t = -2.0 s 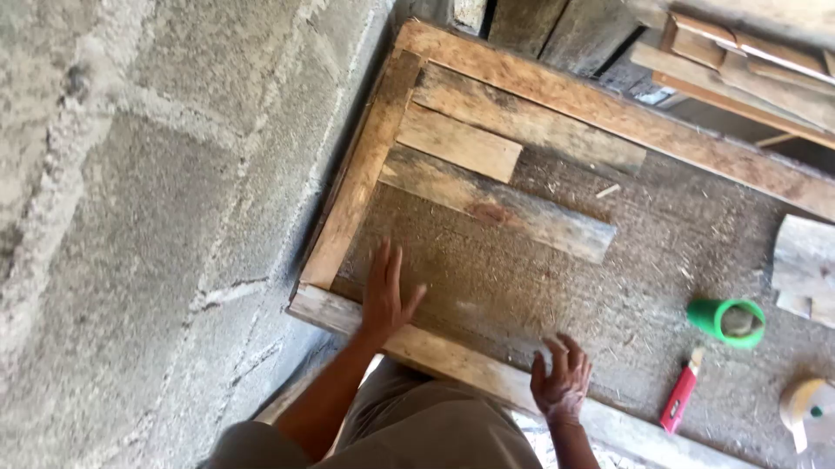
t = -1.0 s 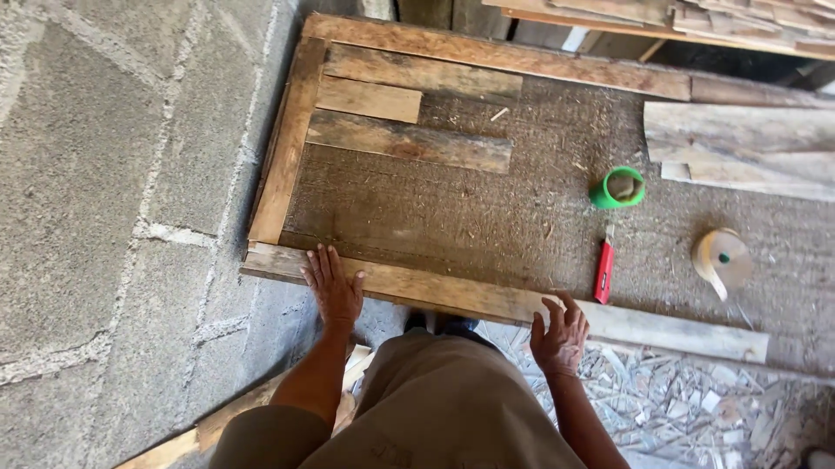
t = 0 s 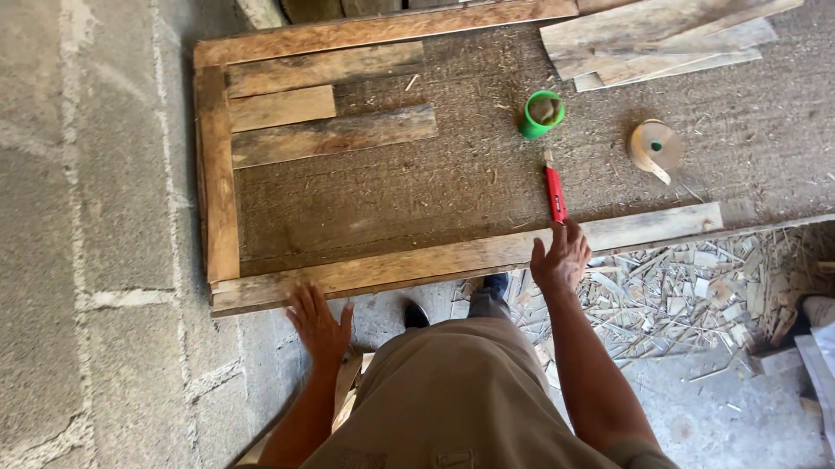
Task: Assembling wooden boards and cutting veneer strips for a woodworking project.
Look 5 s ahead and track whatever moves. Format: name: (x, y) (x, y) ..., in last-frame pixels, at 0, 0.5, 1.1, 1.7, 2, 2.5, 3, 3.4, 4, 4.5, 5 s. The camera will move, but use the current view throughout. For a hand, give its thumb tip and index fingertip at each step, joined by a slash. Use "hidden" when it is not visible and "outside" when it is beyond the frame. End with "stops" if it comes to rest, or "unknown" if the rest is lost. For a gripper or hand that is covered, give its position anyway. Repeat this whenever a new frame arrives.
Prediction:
red utility knife: (555, 190) (546, 178) (575, 164) stops
roll of paper tape: (656, 146) (656, 146) (657, 135) (663, 135) (722, 123) (734, 114) stops
wide rectangular veneer sheet: hidden hidden hidden (728, 34) (728, 34) (728, 34) (728, 34) (703, 37) (685, 92) (685, 94) (692, 73)
left hand: (350, 304)/(312, 283) (402, 305)/(355, 290) (503, 232)/(471, 199) (517, 212)/(476, 184) (522, 216)/(478, 184) (523, 221)/(478, 184) (520, 222)/(476, 187) stops
right hand: (536, 242)/(553, 222) (538, 201)/(553, 182) (605, 169)/(648, 135) (617, 161)/(657, 136) (678, 141)/(722, 125) (626, 101)/(617, 87) (627, 93)/(607, 85) (633, 68)/(636, 75) (609, 135)/(612, 137) (636, 150)/(618, 80) (645, 126)/(639, 52)

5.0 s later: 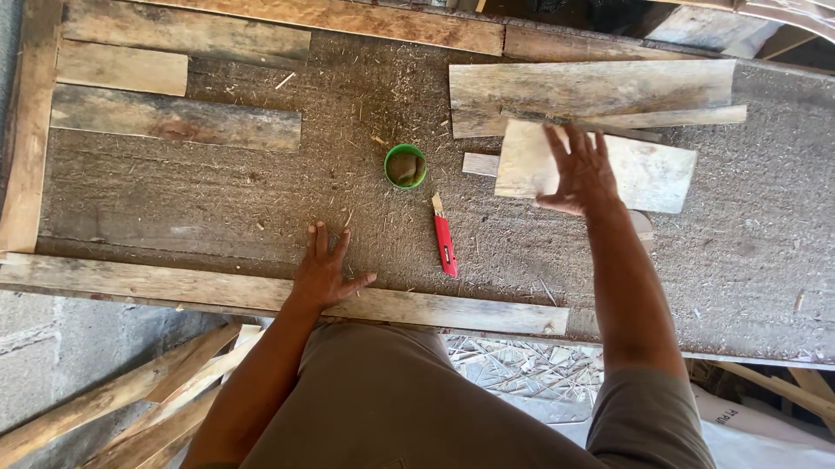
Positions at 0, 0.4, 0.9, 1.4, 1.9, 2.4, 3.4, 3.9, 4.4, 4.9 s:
wide rectangular veneer sheet: (596, 167) (611, 145) (725, 201) (574, 228) (368, 193) (287, 198) (246, 210) (231, 200) (235, 197) (276, 186)
left hand: (372, 279)/(345, 227) (373, 278)/(344, 227) (374, 271)/(344, 220) (352, 247)/(329, 196) (231, 215)/(241, 215) (166, 213)/(158, 196) (141, 205)/(152, 214) (117, 202)/(125, 200) (130, 204)/(136, 199) (179, 231)/(180, 231)
right hand: (533, 210)/(547, 127) (562, 197)/(621, 109) outside/(807, 188) (684, 249)/(624, 204) (507, 226)/(515, 214) (413, 216)/(411, 208) (354, 229)/(355, 229) (349, 223)/(348, 220) (350, 215)/(344, 210) (315, 202)/(316, 198)

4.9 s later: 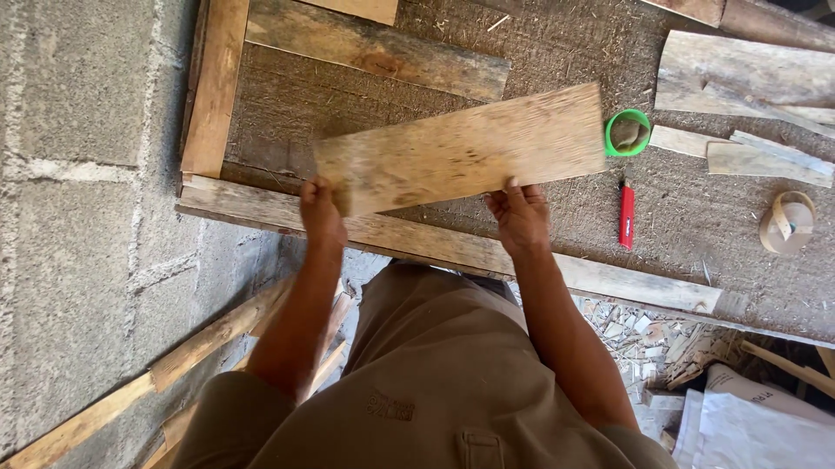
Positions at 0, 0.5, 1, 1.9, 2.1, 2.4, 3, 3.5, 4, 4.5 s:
wide rectangular veneer sheet: (463, 151) (550, 111) (452, 104) (400, 119) (398, 142) (377, 125) (373, 113) (369, 108) stops
left hand: (325, 178)/(326, 178) (406, 192)/(410, 180) (434, 159)/(436, 157) (371, 149)/(373, 150) (314, 150)/(305, 148) (244, 139)/(233, 123) (262, 130)/(251, 108) stops
right hand: (516, 177)/(511, 172) (552, 155)/(538, 159) (510, 169)/(504, 184) (513, 189)/(506, 194) (514, 184)/(507, 185) (495, 164)/(489, 163) (486, 146)/(481, 146) (481, 141)/(476, 145) (479, 141)/(482, 143) (486, 139)/(488, 138)

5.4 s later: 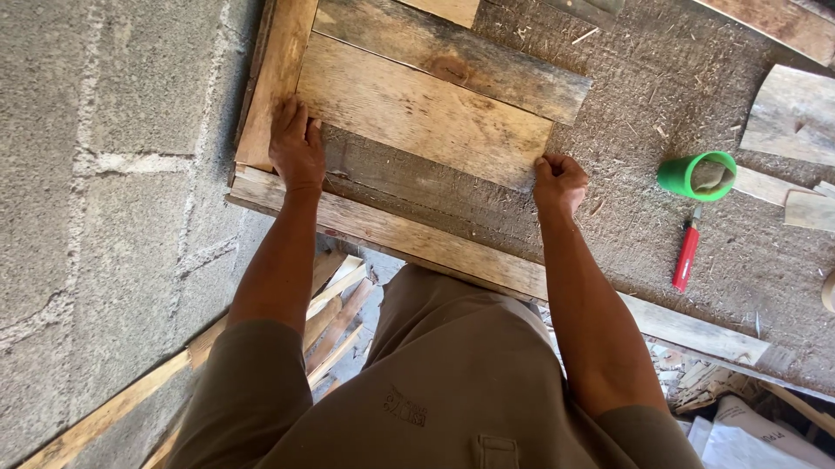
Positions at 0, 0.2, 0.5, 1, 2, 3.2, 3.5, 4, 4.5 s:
left hand: (316, 120)/(303, 100) (315, 119)/(295, 98) (316, 121)/(293, 103) (315, 120)/(296, 105) (317, 119)/(293, 102) (316, 124)/(291, 100) (325, 133)/(304, 114) (456, 245)/(449, 223) (531, 259)/(512, 220)
right hand: (540, 162)/(544, 161) (541, 161)/(545, 160) (542, 160)/(546, 159) (541, 161)/(545, 160) (542, 163)/(545, 161) (571, 175)/(565, 171) (608, 233)/(613, 227) (677, 276)/(684, 272) (747, 240)/(772, 233)

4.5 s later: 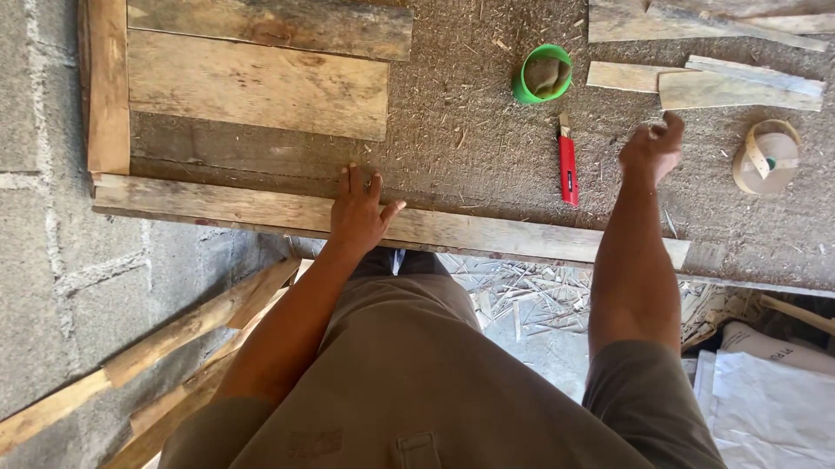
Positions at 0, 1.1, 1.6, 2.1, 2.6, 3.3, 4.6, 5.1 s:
wide rectangular veneer sheet: (258, 85) (258, 85) (258, 85) (258, 85) (258, 85) (267, 93) (280, 65) (283, 89)
long narrow veneer strip: (639, 78) (696, 102) (708, 135) (640, 146) (618, 140) stops
short tapered veneer strip: (735, 92) (727, 103) (716, 124) (704, 147) stops
left hand: (402, 205)/(376, 172) (415, 214)/(383, 175) (414, 215)/(383, 172) (390, 226)/(372, 183) (180, 134)/(151, 113) (170, 135)/(138, 111) (160, 137)/(142, 113) (166, 135)/(138, 104)
right hand: (641, 133)/(662, 118) (647, 111)/(651, 94) (661, 152)/(664, 130) (577, 174)/(577, 155) (416, 142)/(415, 131) (394, 123)/(402, 125) (438, 84)/(434, 79) (416, 82)/(412, 81)

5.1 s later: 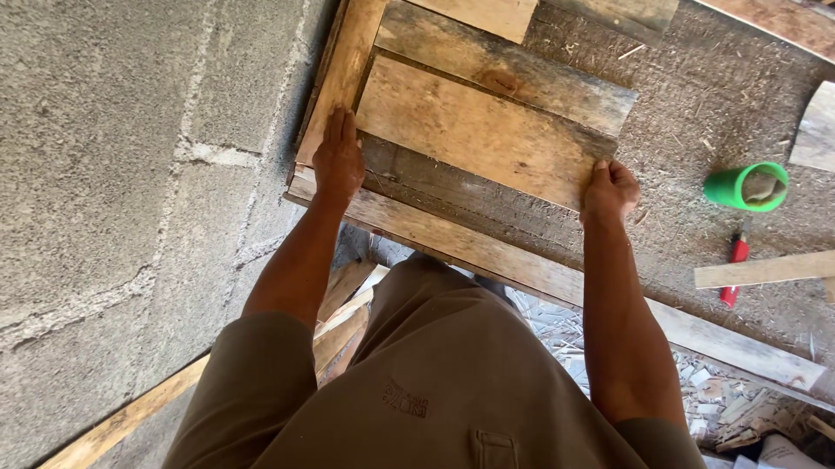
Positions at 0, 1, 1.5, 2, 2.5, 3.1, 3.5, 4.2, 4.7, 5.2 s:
wide rectangular veneer sheet: (483, 133) (475, 121) (474, 121) (472, 121) (474, 119) (476, 119) (475, 120) stops
long narrow veneer strip: (776, 270) (776, 270) (776, 270) (776, 270) (776, 270) (776, 270) (776, 270) (799, 263) (823, 250) (793, 262)
left hand: (358, 143)/(348, 110) (363, 139)/(347, 110) (363, 137)/(345, 109) (363, 137)/(345, 109) (362, 137)/(343, 108) (352, 137)/(349, 112) (354, 136)/(348, 110) (442, 200)/(436, 169) (517, 210)/(519, 175) (517, 181)/(534, 155)
right hand: (602, 160)/(597, 157) (590, 150)/(596, 148) (585, 157)/(591, 155) (583, 155)/(593, 153) (588, 156)/(593, 152) (591, 160)/(595, 153) (590, 161)/(593, 155) (694, 257)/(735, 271) (708, 266)/(735, 288) (648, 280)/(657, 274)

